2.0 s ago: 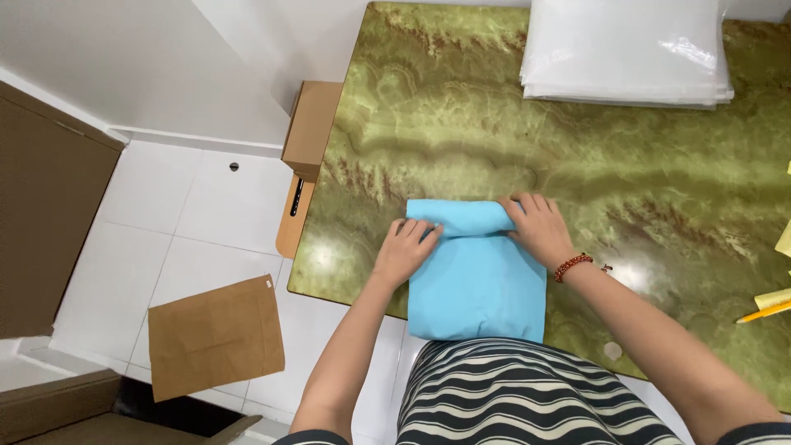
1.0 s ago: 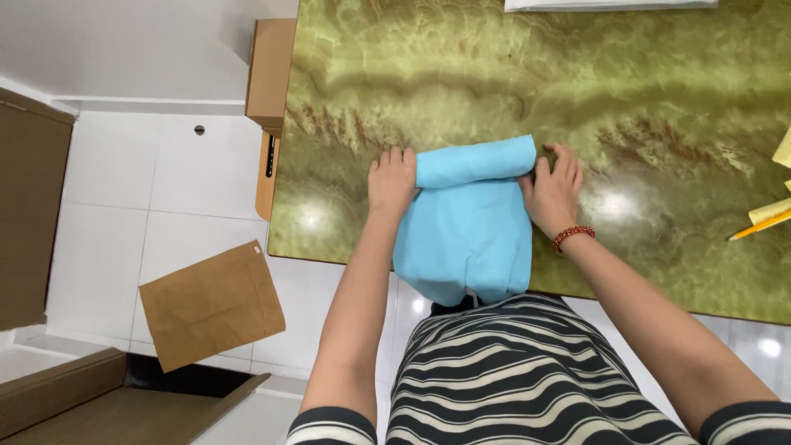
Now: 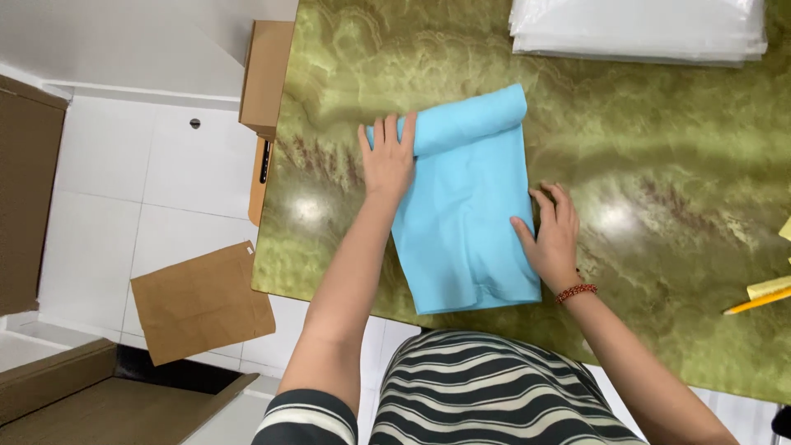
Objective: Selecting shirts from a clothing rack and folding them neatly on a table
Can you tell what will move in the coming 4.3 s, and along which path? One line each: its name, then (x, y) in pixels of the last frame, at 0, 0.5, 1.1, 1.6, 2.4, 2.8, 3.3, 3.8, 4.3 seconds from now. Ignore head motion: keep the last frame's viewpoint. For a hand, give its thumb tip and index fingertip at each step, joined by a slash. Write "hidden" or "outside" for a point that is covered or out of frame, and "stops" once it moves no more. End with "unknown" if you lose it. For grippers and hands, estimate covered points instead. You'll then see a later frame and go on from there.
light blue shirt: (462, 201) (466, 217) (471, 221) (467, 218) (465, 222) (459, 228) (472, 234) (463, 238) (470, 246)
left hand: (402, 143)/(408, 117) (429, 221)/(419, 162) (430, 224)/(420, 165) (429, 224)/(421, 164) (423, 245)/(419, 171) (419, 247)/(417, 175) (419, 244)/(414, 198) (420, 210)/(432, 159) (439, 237)/(438, 192)
right hand: (515, 216)/(532, 190) (526, 301)/(520, 274) (567, 299)/(556, 294) (431, 318)/(430, 317) (456, 253)/(464, 216) (466, 248)/(461, 229) (467, 182)/(470, 136) (481, 183)/(461, 161) (539, 214)/(527, 170)

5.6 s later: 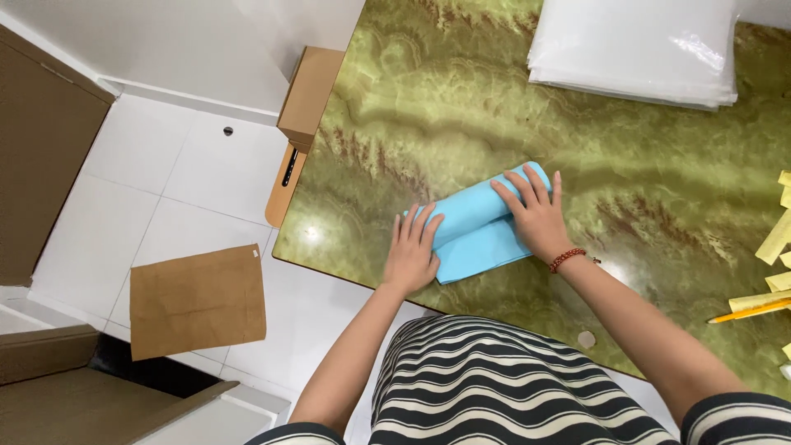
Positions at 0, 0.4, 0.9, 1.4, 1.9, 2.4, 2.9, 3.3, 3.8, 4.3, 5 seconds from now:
light blue shirt: (476, 222) (480, 228) (465, 208) (449, 201) (438, 185) (340, 179) (333, 177) (326, 181) (338, 172) (338, 172) hidden
left hand: (431, 255)/(440, 215) (445, 240)/(428, 208) (414, 219)/(409, 199) (433, 226)/(402, 200) (424, 228)/(399, 194) (343, 219)/(310, 196) (339, 218)/(301, 196) (348, 221)/(323, 181) (410, 260)/(405, 229) (612, 288)/(624, 248) outside
right hand: (516, 200)/(493, 181) (513, 223)/(496, 180) (494, 214)/(493, 175) (494, 194)/(480, 166) (480, 220)/(479, 176) (456, 211)/(456, 186) (456, 211)/(457, 185) (467, 218)/(473, 193) (492, 254)/(496, 230) (778, 363)/outside outside

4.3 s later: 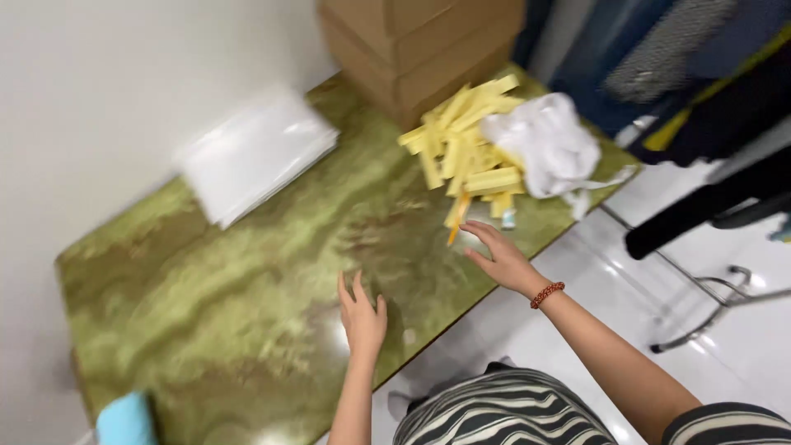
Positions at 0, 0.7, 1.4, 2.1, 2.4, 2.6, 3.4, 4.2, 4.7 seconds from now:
left hand: (380, 300)/(359, 273) outside outside outside outside outside outside outside outside
right hand: (465, 253)/(459, 225) outside outside outside outside outside outside unknown

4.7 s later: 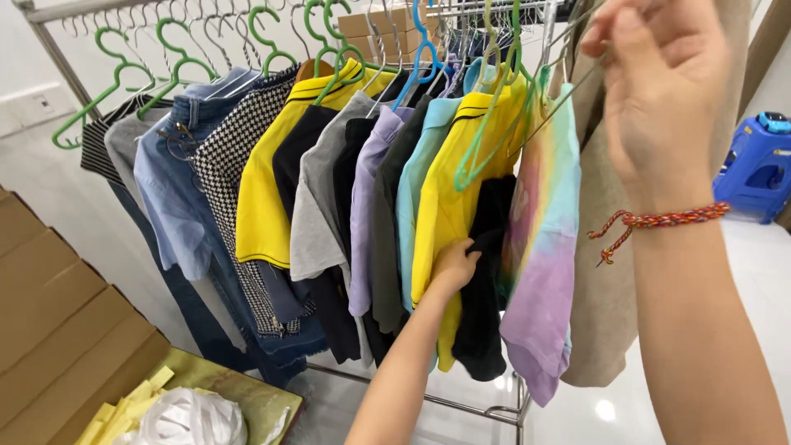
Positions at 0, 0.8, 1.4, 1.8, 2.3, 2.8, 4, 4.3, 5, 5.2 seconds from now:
black printed t-shirt: (484, 284) (460, 382) (414, 434) outside outside outside outside outside outside outside
silver wire hanger: (566, 77) (507, 142) hidden hidden hidden hidden hidden hidden hidden hidden
left hand: (479, 251)/(472, 239) (422, 264)/(433, 252) (352, 422)/(359, 380) outside/(318, 440) outside outside outside outside outside outside
right hand: (618, 7)/(629, 4) (478, 255)/(491, 232) (409, 401)/(418, 395) (353, 408)/(348, 407) outside outside outside (345, 428)/(341, 439) (354, 412)/(358, 420) (356, 405)/(361, 414)

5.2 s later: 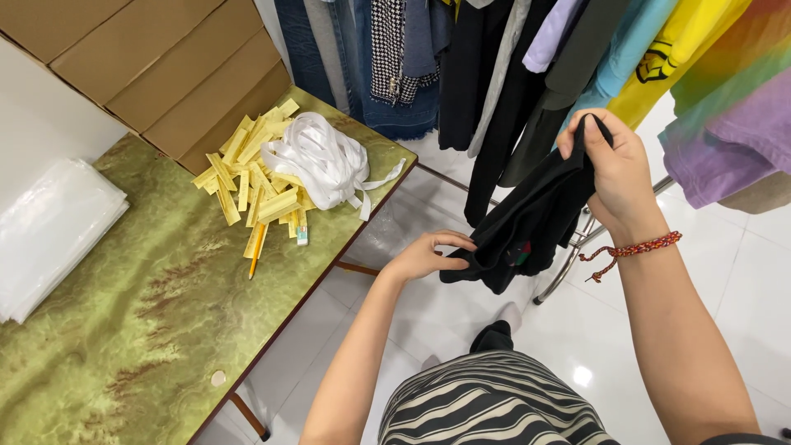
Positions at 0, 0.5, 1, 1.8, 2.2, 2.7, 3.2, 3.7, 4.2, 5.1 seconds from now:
black printed t-shirt: (529, 225) (531, 225) (536, 213) (540, 248) (515, 252) (484, 250) (476, 261) (475, 272) (487, 261) (544, 243)
left hand: (466, 265)/(476, 250) (486, 282)/(488, 262) (487, 259)/(484, 249) (449, 187)/(443, 191) (503, 194)/(497, 195) (496, 189)/(500, 192) (496, 198)/(492, 193) (513, 217)/(517, 196) (502, 202)/(515, 170) (474, 261)/(464, 260)
right hand: (585, 115)/(573, 133) (590, 110)/(577, 125) (591, 103)/(576, 120) (621, 203)/(620, 219) (564, 205)/(557, 204) (514, 200)/(505, 198) (490, 204)/(481, 205) (522, 198)/(527, 170) (510, 187)/(533, 189) (571, 173)/(596, 167)

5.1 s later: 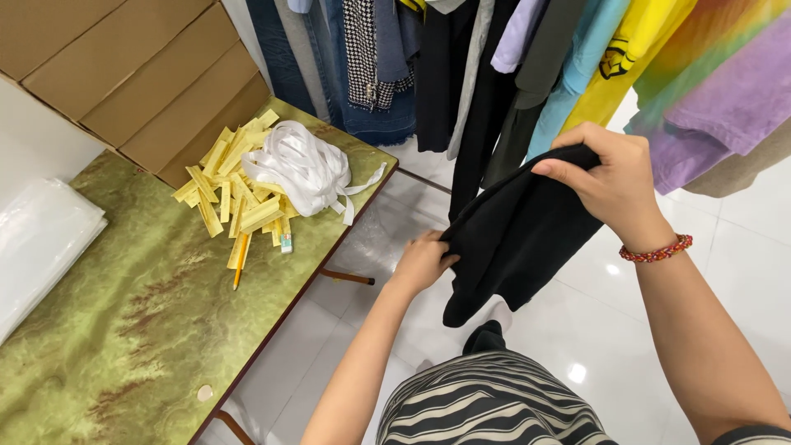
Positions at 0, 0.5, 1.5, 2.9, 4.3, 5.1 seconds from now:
black printed t-shirt: (519, 235) (506, 232) (458, 232) (283, 373) (116, 381) (133, 372)
left hand: (456, 258)/(446, 259) (389, 221)/(390, 223) (360, 219)/(364, 213) outside outside outside
right hand: (536, 164)/(559, 157) (564, 184)/(571, 174) (567, 188)/(558, 177) (264, 295)/(264, 275) (42, 288)/(44, 279) (118, 283)/(116, 273)

